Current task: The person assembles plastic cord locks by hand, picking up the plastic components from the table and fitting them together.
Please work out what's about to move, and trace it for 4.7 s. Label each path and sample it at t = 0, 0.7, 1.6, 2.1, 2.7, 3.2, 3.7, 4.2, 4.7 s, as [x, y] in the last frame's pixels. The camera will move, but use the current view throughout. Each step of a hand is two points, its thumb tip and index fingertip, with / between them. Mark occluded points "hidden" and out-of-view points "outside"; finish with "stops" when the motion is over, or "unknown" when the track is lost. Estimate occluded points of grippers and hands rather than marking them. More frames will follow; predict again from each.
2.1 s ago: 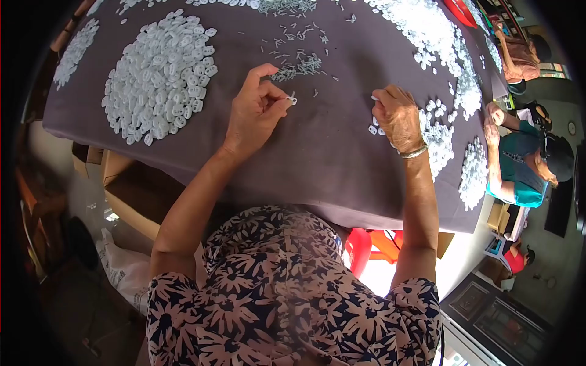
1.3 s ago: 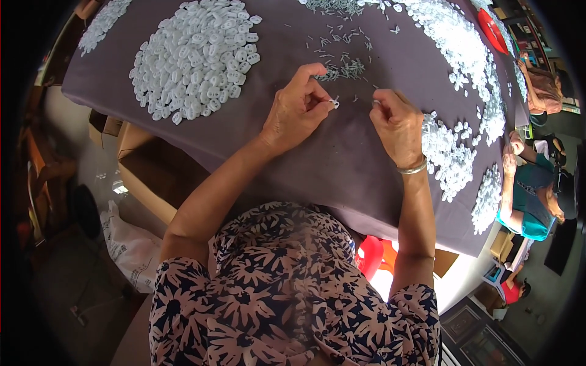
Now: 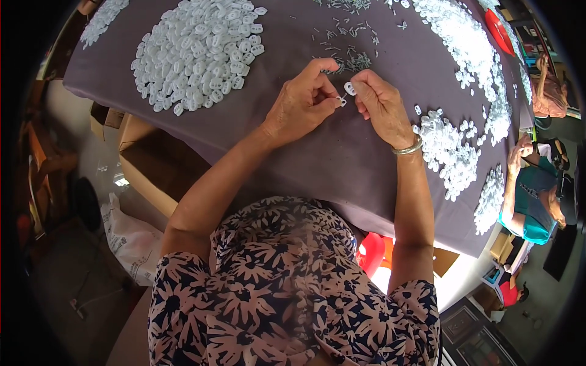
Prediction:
white oval cord lock housing: [350, 88] [348, 92] [342, 99] [345, 100] [343, 108] [342, 113] [309, 87] [273, 63] hidden
right hand: [356, 83]/[351, 87] [354, 86]/[353, 89] [346, 95]/[348, 93] [340, 109]/[349, 99] [336, 109]/[349, 106] [334, 116]/[348, 115] [325, 113]/[341, 113] [397, 81]/[409, 106] [412, 142]/[414, 138]

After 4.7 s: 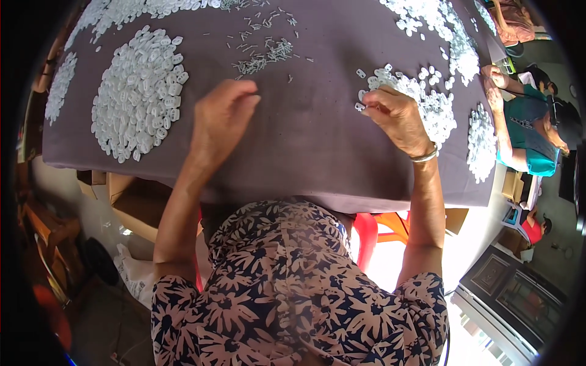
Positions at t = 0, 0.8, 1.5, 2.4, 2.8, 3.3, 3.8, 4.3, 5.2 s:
small white cord lock plunger: [360, 107] [337, 96] [272, 103] [274, 114] [274, 106] stops
small metal spring: hidden hidden hidden hidden [294, 78] [293, 80] [310, 60] [307, 56] [277, 81]
left hand: [253, 98]/[251, 88] [275, 109]/[274, 89] [267, 101]/[265, 76] [267, 115]/[267, 86] [268, 109]/[263, 77] [270, 108]/[263, 79] [269, 109]/[265, 80] [271, 109]/[266, 82] [272, 107]/[262, 77]
right hand: [369, 109]/[369, 104] [350, 93]/[342, 90] [276, 103]/[269, 97] [282, 106]/[287, 106] [316, 67]/[316, 68] [297, 77]/[303, 73] [314, 62]/[311, 63] [314, 54]/[313, 50] [284, 83]/[277, 80]

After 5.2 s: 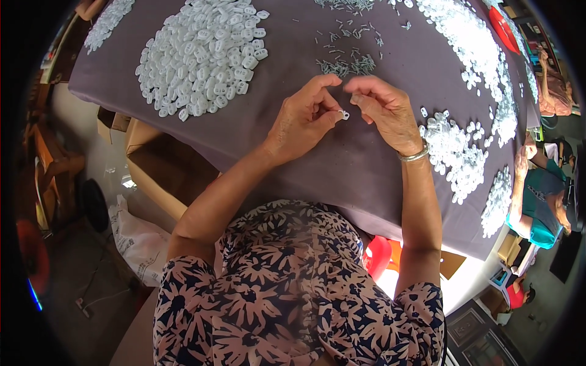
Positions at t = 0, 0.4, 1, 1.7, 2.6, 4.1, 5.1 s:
small white cord lock plunger: [344, 115] [344, 113] [344, 112] [334, 107] [340, 110] [344, 114] [344, 114]
white oval cord lock housing: hidden hidden hidden [424, 132] [420, 129] [368, 102] [349, 103]
small metal spring: [353, 93] [344, 107] [343, 108] [336, 102] [342, 105] [347, 107] [346, 110]
left hand: [339, 115]/[339, 83] [336, 114]/[336, 80] [337, 113]/[333, 77] [330, 106]/[319, 78] [334, 108]/[328, 83] [336, 112]/[334, 86] [338, 113]/[336, 86]
right hand: [357, 97]/[353, 92] [352, 102]/[347, 99] [348, 107]/[348, 105] [345, 100]/[345, 97] [423, 132]/[426, 125] [369, 106]/[370, 103] [356, 101]/[353, 95]

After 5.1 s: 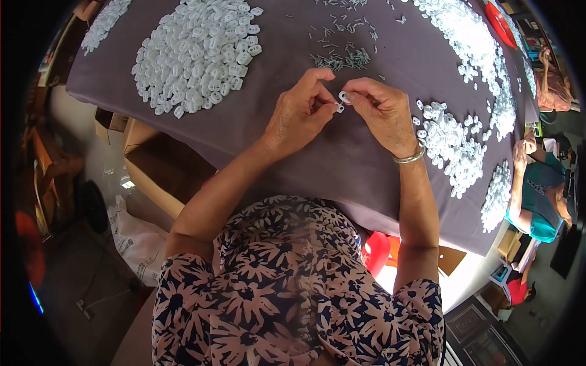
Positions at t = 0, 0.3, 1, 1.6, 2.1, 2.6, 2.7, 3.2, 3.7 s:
white oval cord lock housing: [344, 96] [341, 100] [341, 101] [340, 103] [341, 108] [337, 113] [337, 113] [289, 68] hidden
left hand: [334, 107]/[331, 80] [333, 106]/[330, 79] [330, 103]/[321, 71] [337, 102]/[329, 69] [337, 106]/[341, 75] [333, 110]/[345, 82] [332, 109]/[344, 82] [279, 63]/[284, 45] [275, 64]/[272, 55]
right hand: [352, 95]/[348, 89] [349, 99]/[345, 92] [340, 108]/[343, 94] [341, 112]/[344, 95] [333, 114]/[349, 111] [329, 119]/[347, 120] [329, 117]/[346, 119] [354, 97]/[363, 102] [452, 99]/[450, 95]

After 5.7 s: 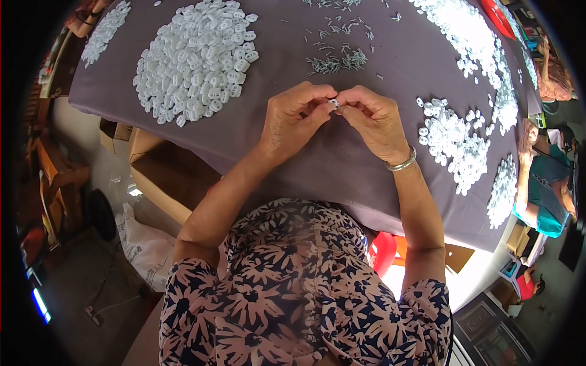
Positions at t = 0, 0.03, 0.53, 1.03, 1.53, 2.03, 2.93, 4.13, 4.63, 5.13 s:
white oval cord lock housing: hidden hidden hidden hidden hidden hidden hidden hidden [432, 103] [398, 98]
small metal spring: hidden hidden hidden [362, 94] [360, 92] [363, 84] [341, 98] [330, 95] [332, 98] [336, 98]
left hand: [328, 106]/[335, 99] [327, 106]/[335, 99] [321, 107]/[327, 101] [324, 102]/[327, 86] [325, 101]/[318, 76] [327, 102]/[322, 76] [334, 104]/[327, 77] [322, 100]/[311, 72] [322, 102]/[316, 76] [327, 102]/[318, 77]
right hand: [342, 107]/[337, 103] [342, 107]/[337, 103] [336, 109]/[333, 111] [373, 90]/[371, 89] [365, 89]/[369, 88] [363, 83]/[363, 85] [346, 92]/[346, 94] [347, 87]/[346, 83] [434, 111]/[435, 108] [400, 101]/[406, 103]

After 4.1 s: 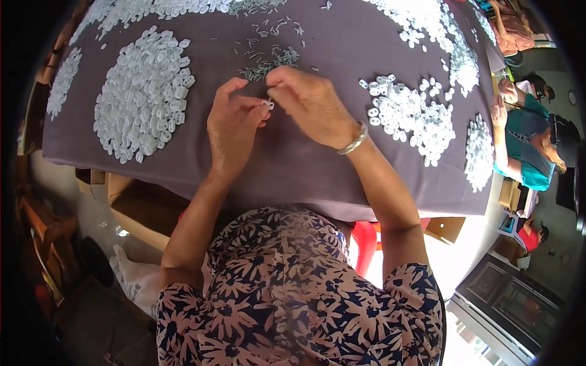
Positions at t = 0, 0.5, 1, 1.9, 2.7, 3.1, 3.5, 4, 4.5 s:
white oval cord lock housing: hidden [380, 81] [341, 85] [326, 75] [329, 85] [327, 84] [282, 88] [278, 91] [271, 98]
left hand: [262, 106]/[246, 82] [262, 108]/[251, 85] [266, 108]/[254, 85] [269, 108]/[260, 87] [269, 109]/[263, 88] [271, 107]/[263, 87] [268, 104]/[255, 84] stops
right hand: [282, 88]/[280, 84] [383, 89]/[383, 85] [343, 87]/[349, 88] [327, 71]/[328, 66] [335, 85]/[336, 79] [332, 87]/[331, 82] [288, 86]/[283, 83] [284, 88]/[281, 85] [277, 98]/[277, 94]

